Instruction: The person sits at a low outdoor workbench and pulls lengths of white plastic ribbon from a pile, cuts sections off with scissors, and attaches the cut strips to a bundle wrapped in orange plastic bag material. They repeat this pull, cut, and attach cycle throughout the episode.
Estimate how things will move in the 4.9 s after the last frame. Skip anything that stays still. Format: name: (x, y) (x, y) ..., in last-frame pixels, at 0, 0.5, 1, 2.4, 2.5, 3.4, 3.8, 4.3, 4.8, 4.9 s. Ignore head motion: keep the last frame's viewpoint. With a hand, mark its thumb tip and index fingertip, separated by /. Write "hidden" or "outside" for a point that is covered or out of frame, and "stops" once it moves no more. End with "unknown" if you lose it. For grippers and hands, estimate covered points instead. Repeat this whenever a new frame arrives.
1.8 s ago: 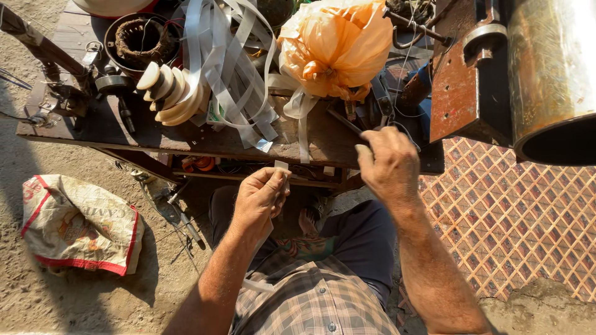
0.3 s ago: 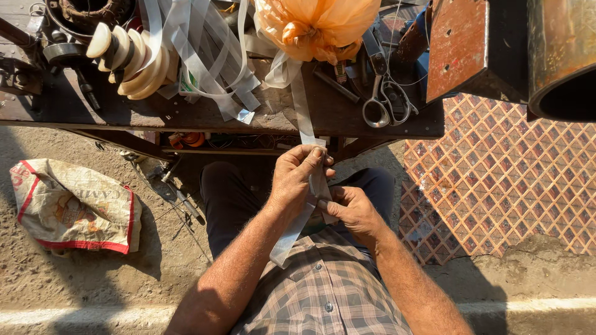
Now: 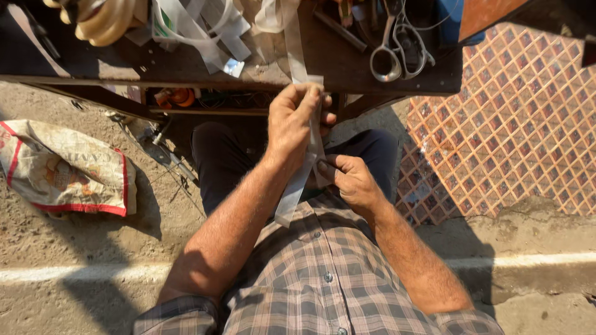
translucent white plastic strip: (304, 169) (301, 137) (312, 139) (296, 125) (296, 127) (293, 127) (290, 122) (317, 157) stops
translucent white plastic strip: (297, 61) (311, 132) (312, 135) (299, 126) (299, 127) (292, 120) (293, 111) (292, 79) (289, 68) (286, 66)
left hand: (314, 90)/(321, 93) (295, 38)/(304, 40) (296, 41)/(303, 38) (308, 138)/(316, 133) (309, 140)/(316, 133) (298, 140)/(312, 140) (302, 141)/(318, 141) (304, 111)/(320, 120) (296, 89)/(312, 96) (295, 87)/(310, 93)
right hand: (322, 168)/(312, 170) (317, 185)/(306, 179) (316, 181)/(314, 176) (314, 178)/(315, 188) (314, 178)/(315, 189) (311, 183)/(309, 196) (315, 186)/(313, 197) (326, 194)/(335, 204) (334, 200)/(341, 208) (335, 200)/(342, 208)

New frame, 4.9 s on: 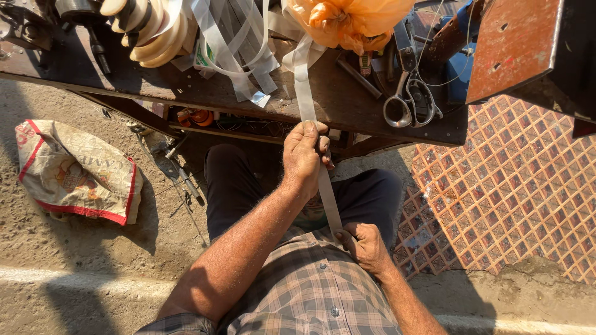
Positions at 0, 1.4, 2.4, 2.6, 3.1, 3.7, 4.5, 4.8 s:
large metal scissors: (407, 76) (407, 76) (378, 208) (372, 211) (370, 211) (372, 204) (419, 128) (422, 106)
translucent white plastic strip: (325, 186) (314, 165) (328, 168) (333, 172) (333, 175) (334, 166) hidden hidden
translucent white plastic strip: (305, 102) (329, 134) (348, 146) (349, 150) (349, 152) (347, 148) (272, 80) (225, 37)
left hand: (311, 122)/(324, 129) (322, 137)/(326, 159) (344, 142)/(346, 159) (349, 145)/(342, 163) (350, 147)/(341, 162) (346, 145)/(336, 158) unknown
right hand: (335, 233)/(341, 241) (405, 140)/(413, 136) (377, 247)/(372, 250) (369, 254)/(373, 253) (363, 257)/(372, 256) (360, 240)/(367, 249) (392, 159)/(410, 171) (394, 131)/(425, 128)

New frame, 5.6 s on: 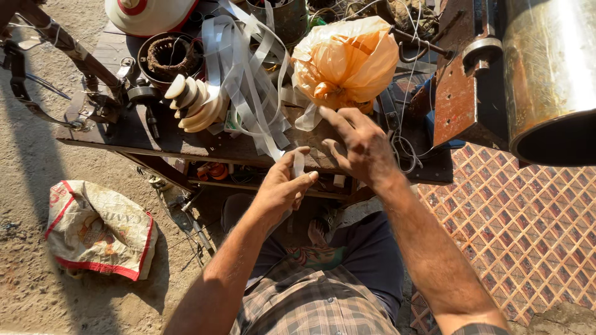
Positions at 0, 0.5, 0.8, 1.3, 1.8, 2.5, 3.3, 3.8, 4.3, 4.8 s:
orange plastic bag bundle of ribbon: (345, 61) (350, 39) (352, 29) (372, 30) (372, 40) (369, 45) stops
translucent white plastic strip: (298, 166) (317, 184) (316, 188) (294, 165) (214, 177) (338, 126) (198, 125) (209, 125) (174, 101) (111, 92)
long translucent white plastic ribbon: (308, 116) (313, 88) (310, 79) (353, 81) (349, 105) (366, 102) (346, 114) stops
left hand: (314, 175)/(307, 149) (338, 108)/(327, 104) (340, 98)/(335, 91) (314, 167)/(305, 162) (275, 113)/(271, 114) (344, 143)/(338, 112) (261, 77)/(259, 76) (288, 91)/(281, 91) (259, 47)/(254, 45) (187, 16)/(176, 7)
right hand: (332, 141)/(330, 108) (370, 87)/(381, 35) (345, 97)/(328, 60) (376, 73)/(390, 53) (376, 92)/(396, 65) (391, 95)/(393, 77) (394, 113)/(396, 91) (394, 114)/(394, 92) (394, 115)/(394, 96) (391, 113)/(393, 91)

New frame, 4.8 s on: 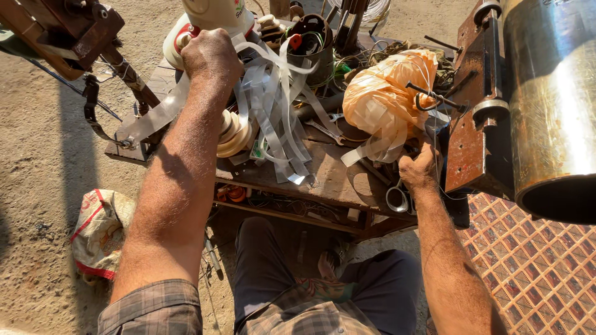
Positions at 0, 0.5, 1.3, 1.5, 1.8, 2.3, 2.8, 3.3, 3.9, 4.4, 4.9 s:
orange plastic bag bundle of ribbon: (389, 95) (386, 97) (377, 97) (370, 95) (369, 88) (366, 85) (370, 88) (374, 88) (378, 87) (354, 101) (363, 89)
translucent white plastic strip: (156, 116) (252, 199) (314, 148) (320, 145) (341, 153) (335, 139) (348, 181) (292, 265) (303, 239) (289, 245) (247, 312)
long translucent white plastic ribbon: (361, 153) (358, 153) (349, 149) (352, 146) (361, 126) (359, 136) (360, 171) (328, 199) (335, 187) (320, 212) (332, 205)
left hand: (230, 58)/(222, 50) (350, 167)/(342, 141) (334, 146)/(331, 149) (339, 153)/(330, 142) (356, 162)/(342, 155) (352, 148)/(325, 133) (360, 190)/(354, 183) (295, 268)/(293, 267) (315, 241)/(310, 242) (317, 248)/(306, 245) (323, 309)/(303, 310)
right hand: (407, 155)/(410, 134) (409, 149)/(408, 132) (389, 153)/(398, 134) (361, 174)/(363, 138) (373, 122)/(381, 109) (382, 113)/(389, 89) (372, 133)/(365, 121) (369, 106)/(365, 100) (379, 113)/(388, 100) (342, 185)/(334, 153) (353, 100)/(355, 100)

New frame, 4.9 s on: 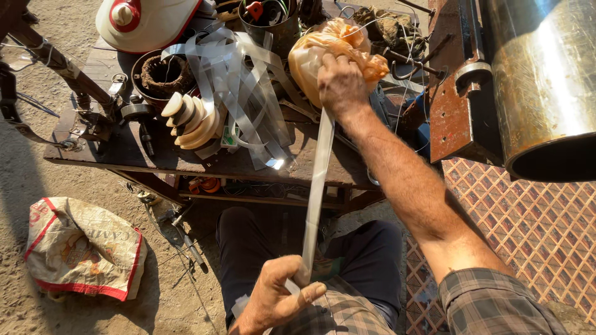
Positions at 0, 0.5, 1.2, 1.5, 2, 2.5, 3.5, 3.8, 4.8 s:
large metal scissors: (372, 175) (372, 175) (372, 175) (372, 175) (372, 175) (372, 175) (372, 175) (372, 175) (388, 159)
orange plastic bag bundle of ribbon: (335, 60) (352, 63) (353, 76) (348, 75) (336, 79) (340, 72) (340, 76) (355, 85) (338, 87)
translucent white plastic strip: (242, 305) (238, 324) hidden hidden hidden hidden hidden hidden hidden
long translucent white plastic ribbon: (318, 186) (299, 207) (322, 190) (332, 163) (339, 153) (292, 206) (317, 181) (359, 209) (324, 181)
left hand: (319, 289)/(299, 293) (267, 310)/(260, 303) (293, 284)/(287, 257) (331, 200)/(315, 176) (343, 180)/(334, 176) (280, 263)/(281, 262) (334, 124)/(333, 97) (333, 106)/(330, 87) (339, 149)/(319, 133)
right hand: (325, 73)/(327, 72) (361, 62)/(363, 58) (347, 117)/(354, 87) (343, 119)/(356, 95) (332, 92)/(331, 91) (340, 69)/(344, 68) (330, 159)/(327, 159) (368, 238)/(362, 242) (374, 178)/(385, 169)

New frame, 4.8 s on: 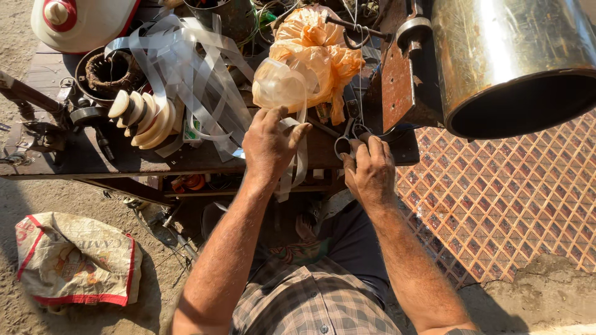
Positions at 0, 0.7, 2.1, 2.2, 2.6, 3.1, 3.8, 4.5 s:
large metal scissors: (350, 132) (360, 188) (362, 157) (359, 154) (345, 151) (349, 166) (342, 166) (318, 136)
long translucent white plastic ribbon: (296, 163) (241, 174) (277, 167) (275, 179) (273, 183) (269, 191) (271, 181) (292, 178)
left hand: (306, 128)/(284, 114) (241, 133)/(243, 136) (278, 138)/(280, 142) (276, 138)/(280, 142) (275, 139)/(278, 145) (279, 140)/(282, 147) (278, 143)/(281, 145) (291, 160)/(290, 163)
right hand: (346, 153)/(355, 143) (363, 223)/(361, 226) (381, 183)/(394, 181) (381, 181)/(393, 179) (373, 175)/(385, 173) (373, 191)/(380, 189) (363, 187)/(366, 187) (341, 161)/(336, 145)

